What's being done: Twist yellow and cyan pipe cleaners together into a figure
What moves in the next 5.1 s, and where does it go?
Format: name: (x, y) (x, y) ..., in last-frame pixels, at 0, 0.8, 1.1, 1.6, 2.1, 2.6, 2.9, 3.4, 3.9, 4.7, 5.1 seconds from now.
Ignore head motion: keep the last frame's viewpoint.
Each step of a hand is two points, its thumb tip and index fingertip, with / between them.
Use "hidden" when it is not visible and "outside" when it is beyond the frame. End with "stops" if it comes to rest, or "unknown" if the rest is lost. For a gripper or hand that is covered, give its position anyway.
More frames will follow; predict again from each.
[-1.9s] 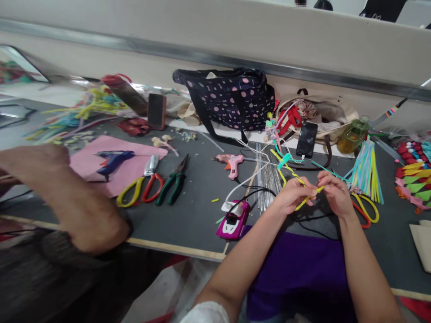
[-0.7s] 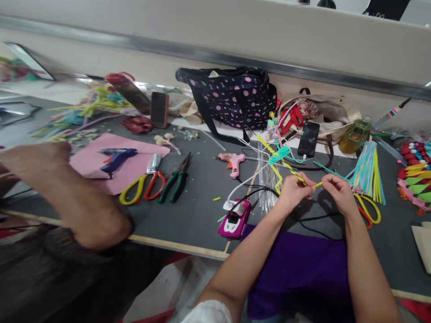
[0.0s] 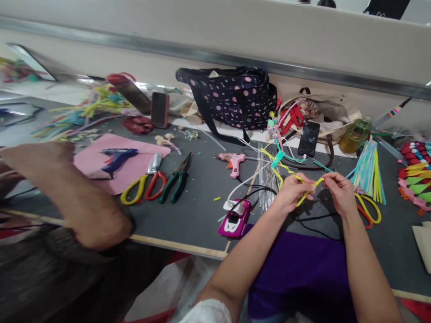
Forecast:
yellow and cyan pipe cleaner figure: (290, 172) (288, 172) (287, 172) (288, 173) (296, 178) (294, 207) (302, 220) (318, 220) (312, 211) (310, 217) (309, 217)
left hand: (317, 187)/(307, 185) (319, 189)/(310, 186) (322, 189)/(311, 187) (319, 184)/(310, 184) (327, 193)/(319, 188) (327, 226)/(323, 214) (327, 240)/(325, 227) (306, 224)/(303, 219) (312, 239)/(304, 216) (302, 226)/(303, 215) (305, 219)/(301, 209)
right hand: (325, 179)/(323, 178) (324, 180)/(322, 182) (325, 179)/(323, 181) (329, 174)/(326, 175) (329, 189)/(325, 187) (333, 217)/(327, 209) (336, 233)/(332, 225) (348, 225)/(344, 219) (330, 231)/(328, 223) (333, 231)/(331, 226) (331, 231)/(329, 226)

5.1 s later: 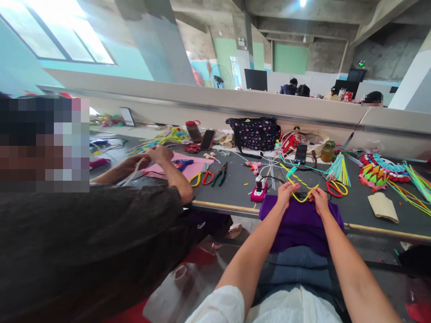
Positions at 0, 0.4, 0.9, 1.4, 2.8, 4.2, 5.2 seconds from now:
yellow and cyan pipe cleaner figure: (299, 185) (299, 189) (302, 192) (302, 191) (307, 159) stops
left hand: (296, 184)/(294, 183) (289, 182)/(289, 182) (288, 187)/(289, 181) (289, 188)/(288, 180) (299, 163)/(300, 167) stops
right hand: (311, 189)/(311, 191) (313, 188)/(311, 187) (318, 187)/(315, 186) (318, 186)/(317, 187) (306, 166)/(307, 170) stops

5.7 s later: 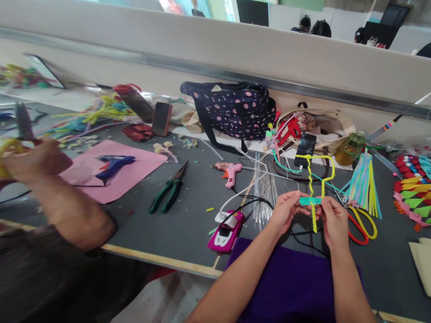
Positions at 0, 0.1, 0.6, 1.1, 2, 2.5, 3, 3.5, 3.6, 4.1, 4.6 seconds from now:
yellow and cyan pipe cleaner figure: (316, 184) (316, 184) (321, 178) (322, 180) (323, 183) (323, 182) (325, 185) (322, 209) (316, 214) (306, 212) (304, 180)
left hand: (303, 193)/(308, 198) (302, 192)/(308, 195) (306, 198)/(306, 195) (305, 195)/(304, 193) (306, 197)/(303, 195) (305, 197)/(301, 194) (305, 198)/(301, 197) (300, 203)/(294, 206) (296, 201)/(290, 204) (287, 189)/(285, 192) (294, 187)/(297, 187)
right hand: (323, 199)/(318, 203) (323, 199)/(319, 202) (323, 199)/(319, 200) (334, 197)/(325, 198) (322, 198)/(320, 200) (321, 199)/(318, 202) (360, 196)/(346, 193) (358, 198)/(347, 194) (353, 199)/(343, 194) (336, 206)/(333, 207) (325, 200)/(323, 199)

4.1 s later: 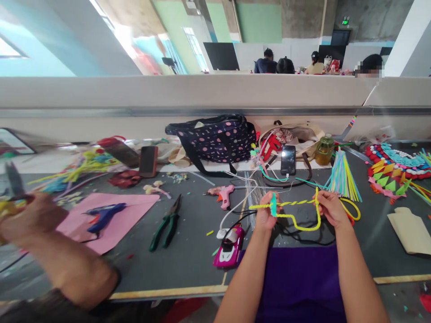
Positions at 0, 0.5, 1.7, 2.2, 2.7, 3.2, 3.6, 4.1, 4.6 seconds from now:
yellow and cyan pipe cleaner figure: (294, 209) (286, 183) (277, 179) (269, 179) stops
long yellow pipe cleaner: hidden hidden hidden hidden hidden hidden hidden (348, 174) (332, 168)
left hand: (274, 194)/(273, 198) (279, 191)/(283, 191) (290, 196)/(289, 192) (285, 194)/(283, 191) stops
right hand: (316, 197)/(316, 200) (306, 195)/(305, 195) (312, 192)/(311, 188) (352, 192)/(350, 192) (346, 194)/(345, 196) (347, 193)/(347, 195) (350, 194)/(353, 195) (355, 191)/(355, 190) (322, 190)/(318, 182)

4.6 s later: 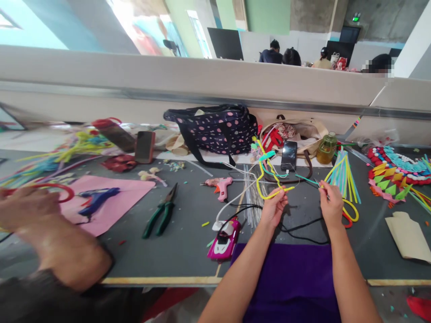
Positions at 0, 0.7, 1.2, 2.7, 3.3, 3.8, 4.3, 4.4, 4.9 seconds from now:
yellow and cyan pipe cleaner figure: (271, 174) (269, 172) (266, 171) (275, 173) (270, 169) (268, 167) (277, 167) stops
long yellow pipe cleaner: (335, 168) (331, 181) (314, 216) (338, 185) (339, 187) (326, 176) (327, 163) stops
left hand: (285, 192)/(284, 188) (286, 192)/(286, 188) (283, 189)/(283, 186) (291, 185)/(290, 183) (291, 181)/(288, 182) (290, 181)/(288, 182) (294, 184)/(292, 186) stops
right hand: (322, 190)/(319, 181) (324, 227)/(317, 234) (311, 180)/(316, 170) (300, 180)/(302, 181) (303, 177)/(302, 179) (301, 182)/(300, 183) stops

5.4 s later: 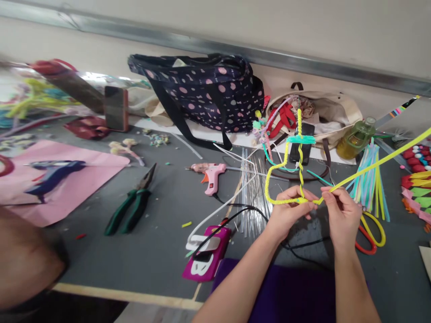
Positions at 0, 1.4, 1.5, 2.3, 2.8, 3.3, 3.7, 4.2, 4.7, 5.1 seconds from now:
yellow and cyan pipe cleaner figure: (294, 166) (293, 168) (294, 168) (298, 183) (295, 186) (279, 181) (277, 188) stops
long yellow pipe cleaner: (376, 165) (378, 152) (378, 150) (364, 146) (373, 145) (371, 192) (365, 190) (363, 197) stops
left hand: (318, 206)/(311, 202) (321, 209)/(313, 203) (320, 209)/(314, 203) (329, 234)/(324, 231) (317, 211)/(318, 214) (314, 204)/(316, 207) (312, 198)/(312, 201) (311, 197)/(312, 198) (310, 196)/(309, 202) (309, 197)/(308, 203)

